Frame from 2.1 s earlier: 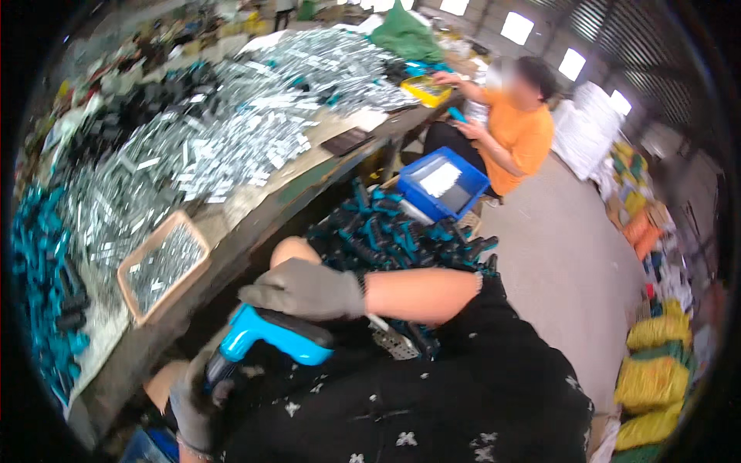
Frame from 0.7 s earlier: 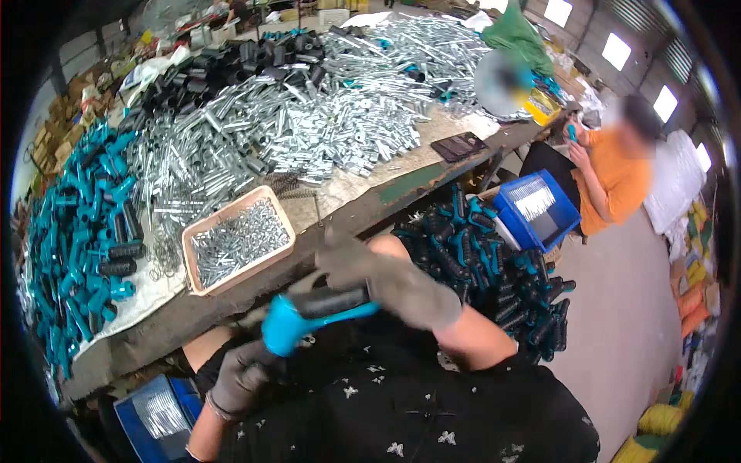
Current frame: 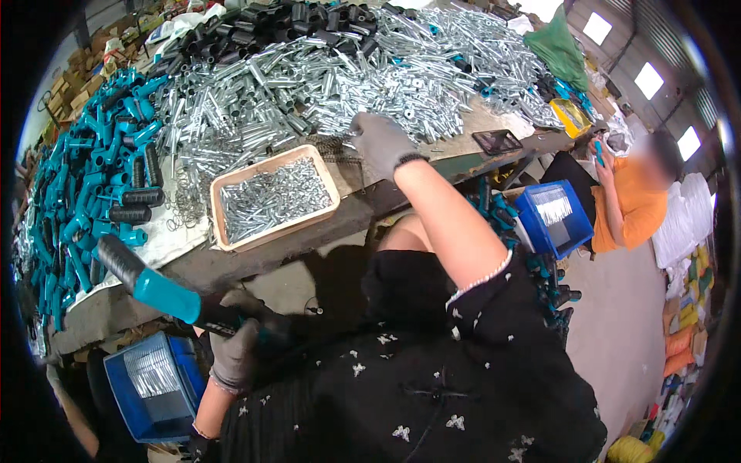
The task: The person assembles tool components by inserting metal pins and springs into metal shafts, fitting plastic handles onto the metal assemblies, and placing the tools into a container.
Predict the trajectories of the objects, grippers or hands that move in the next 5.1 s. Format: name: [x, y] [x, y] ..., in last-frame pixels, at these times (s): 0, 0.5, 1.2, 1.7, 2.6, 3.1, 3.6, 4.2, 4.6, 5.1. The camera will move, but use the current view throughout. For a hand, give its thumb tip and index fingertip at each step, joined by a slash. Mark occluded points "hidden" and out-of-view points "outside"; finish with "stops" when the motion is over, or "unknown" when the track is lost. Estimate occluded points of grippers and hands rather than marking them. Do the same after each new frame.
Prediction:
teal and black pistol-grip tool: [176, 300] [208, 339] [216, 323] [215, 338] [242, 318] [206, 339] [226, 344] stops
short silver metal nozzle: hidden [359, 168] [294, 300] [285, 315] [283, 312] [298, 315] [313, 318] [299, 316] stops
left hand: [254, 328]/[259, 309] [203, 335]/[224, 313] [231, 323]/[255, 312] [218, 292]/[227, 284] [241, 239]/[251, 222] [263, 317]/[269, 296] [288, 331]/[285, 324] [279, 330]/[276, 320] stops
right hand: [357, 134]/[358, 128] [356, 190]/[347, 169] [291, 314]/[285, 298] [280, 326]/[273, 307] [283, 323]/[281, 315] [283, 320]/[281, 318] [307, 329]/[303, 303] [309, 332]/[308, 326] [301, 328]/[306, 320] [305, 317]/[312, 324]

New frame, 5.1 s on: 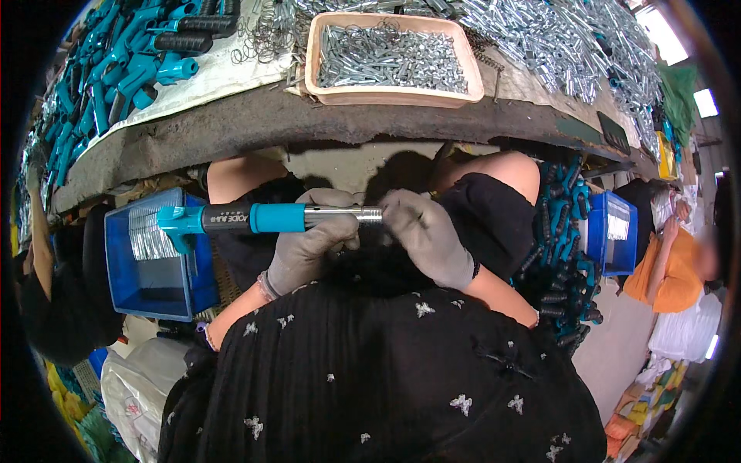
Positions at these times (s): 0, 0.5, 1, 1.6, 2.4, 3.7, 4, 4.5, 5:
teal and black pistol-grip tool: [256, 219] [254, 211] [405, 184] [395, 183] hidden [625, 324] [626, 312] [638, 305] hidden
left hand: [345, 222]/[344, 204] [356, 218]/[357, 202] [344, 200]/[345, 175] [334, 177]/[332, 153] [399, 193]/[401, 178] [422, 218]/[456, 170] [380, 216]/[395, 172] [337, 188]/[346, 150] [349, 197]/[356, 167]
right hand: [381, 214]/[380, 225] [379, 202]/[381, 226] [435, 185]/[432, 187] [404, 181]/[409, 182] [384, 215]/[394, 214] [628, 367]/[651, 351] [632, 324]/[640, 324] [647, 314]/[653, 307] [584, 303]/[598, 290]

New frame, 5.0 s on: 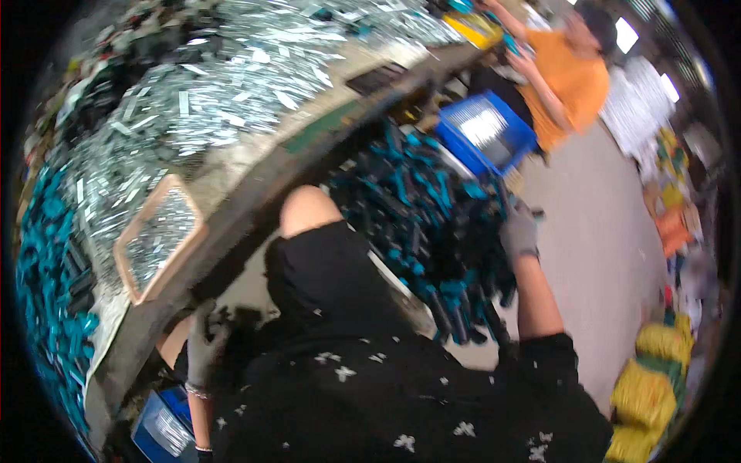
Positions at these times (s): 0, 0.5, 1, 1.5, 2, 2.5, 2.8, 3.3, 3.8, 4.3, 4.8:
slotted silver metal shaft: hidden hidden hidden hidden [115, 349] [198, 333] [212, 329] [217, 329] [190, 346] hidden hidden
silver metal sleeve: hidden hidden hidden hidden hidden [190, 309] [201, 321] [215, 316] [192, 332] hidden hidden
left hand: [224, 329]/[216, 306] [247, 357]/[238, 335] [152, 337]/[146, 322] [100, 212]/[96, 199] [121, 353]/[127, 338] [212, 346]/[189, 309] [222, 334]/[223, 304] [216, 346]/[224, 339] [186, 363]/[186, 355] [166, 418]/[154, 407] [178, 419]/[179, 423]
right hand: [505, 218]/[508, 195] [439, 178]/[448, 175] [167, 158]/[180, 147] [168, 138]/[181, 128] [166, 127]/[165, 125] [202, 319]/[186, 298] [179, 321]/[197, 307] [144, 241]/[127, 242] [197, 311]/[176, 298] [218, 313]/[212, 286] [229, 292]/[225, 284]

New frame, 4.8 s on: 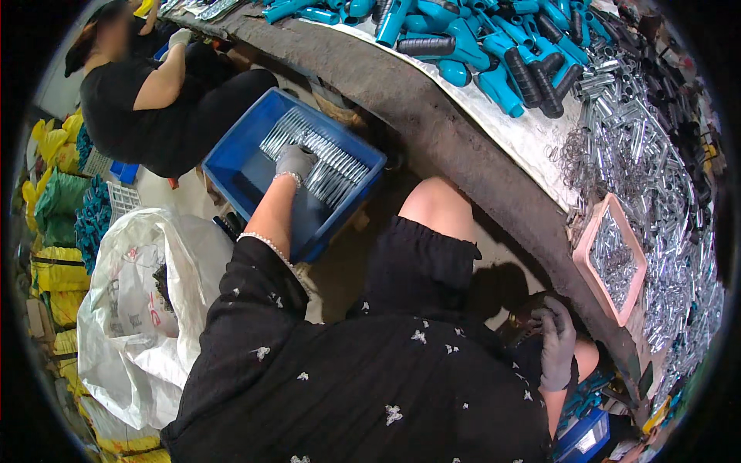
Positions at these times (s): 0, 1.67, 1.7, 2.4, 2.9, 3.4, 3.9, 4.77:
slotted silver metal shaft: hidden [524, 332] [522, 331] [522, 337] [521, 333] [515, 319] [467, 277] [490, 295]
silver metal sleeve: hidden [536, 334] [534, 334] [534, 341] [534, 336] [530, 320] [488, 272] [510, 294]
thin silver firing pin rod: hidden [563, 353] [562, 353] [556, 342] [547, 338] [541, 321] [502, 269] [525, 295]
left hand: [312, 156]/[303, 155] [510, 341]/[522, 325] [508, 340]/[519, 323] [510, 342]/[517, 323] [507, 336]/[512, 321] [495, 324]/[499, 311] [452, 284]/[457, 276] [478, 292]/[483, 286]
right hand: [546, 314]/[546, 299] [566, 357]/[568, 356] [564, 357]/[567, 355] [547, 344]/[545, 340] [551, 336]/[548, 330] [550, 318]/[547, 313] [578, 79]/[576, 76] [668, 292]/[680, 279]

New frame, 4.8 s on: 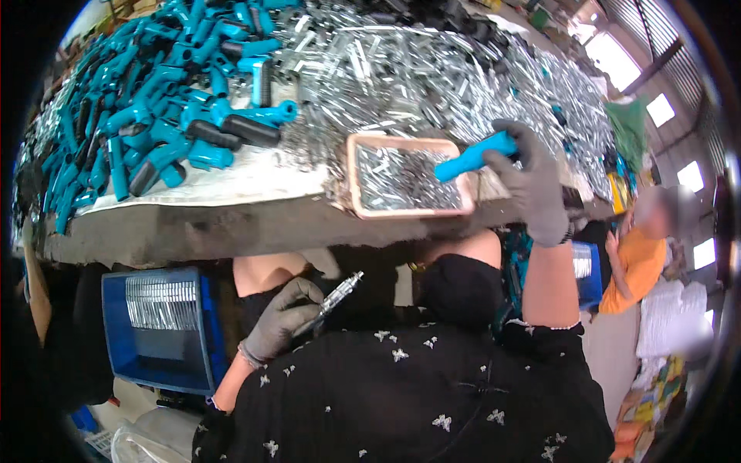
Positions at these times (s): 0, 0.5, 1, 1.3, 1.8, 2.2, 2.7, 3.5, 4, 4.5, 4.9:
slotted silver metal shaft: [329, 303] [361, 305] [393, 308] [389, 302] [370, 321] [362, 322] [351, 324] [350, 328] hidden hidden hidden
silver metal sleeve: [344, 288] [376, 287] [410, 296] [408, 290] hidden hidden hidden hidden hidden hidden hidden
thin silver firing pin rod: [357, 277] [390, 272] hidden hidden hidden hidden hidden hidden hidden hidden hidden
teal plastic tube housing: [475, 157] [450, 265] [449, 276] [446, 272] [415, 306] [390, 280] [382, 270] [377, 285] [385, 293] [389, 291] [403, 284]
left hand: [317, 311]/[318, 303] [348, 299]/[354, 304] [385, 302]/[383, 305] [384, 296]/[381, 298] [385, 301]/[389, 283] [391, 291]/[396, 277] [378, 282]/[385, 272] [377, 289]/[383, 285] [384, 306]/[391, 288] [384, 312]/[389, 299] [390, 308]/[396, 282]
right hand: [481, 151]/[489, 126] [472, 251]/[466, 231] [462, 268]/[453, 261] [457, 268]/[450, 260] [427, 298]/[421, 291] [410, 233]/[413, 224] [420, 191]/[422, 186] [396, 273]/[396, 266] [396, 302]/[394, 280] [396, 300]/[390, 282] [419, 281]/[412, 260]

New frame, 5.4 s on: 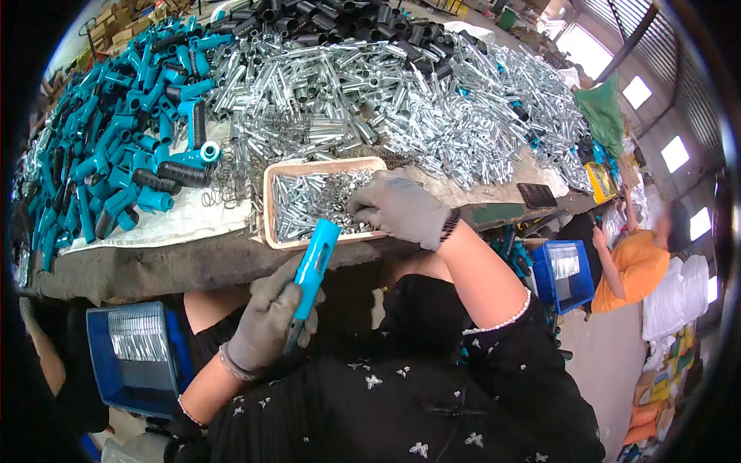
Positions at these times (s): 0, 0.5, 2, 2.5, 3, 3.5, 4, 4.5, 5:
slotted silver metal shaft: [293, 337] [320, 318] [286, 335] [321, 316] [323, 331] [359, 323] [371, 341] [336, 296] hidden
teal plastic tube housing: [314, 267] [334, 239] [283, 262] [323, 237] [322, 251] [377, 253] [402, 295] [326, 219] [300, 232]
left hand: [305, 289]/[317, 262] [331, 263]/[331, 230] [267, 268]/[294, 259] [289, 227]/[337, 233] [294, 239]/[341, 251] [350, 229]/[383, 273] [387, 286]/[410, 303] [305, 213]/[306, 181] [289, 237]/[315, 232]
right hand: [363, 218]/[360, 211] [368, 235]/[358, 231] [362, 217]/[360, 208] [368, 229]/[364, 225] [349, 270]/[352, 258] [398, 274]/[411, 249] [402, 315]/[398, 264] [334, 306]/[328, 305] [324, 296]/[327, 266]

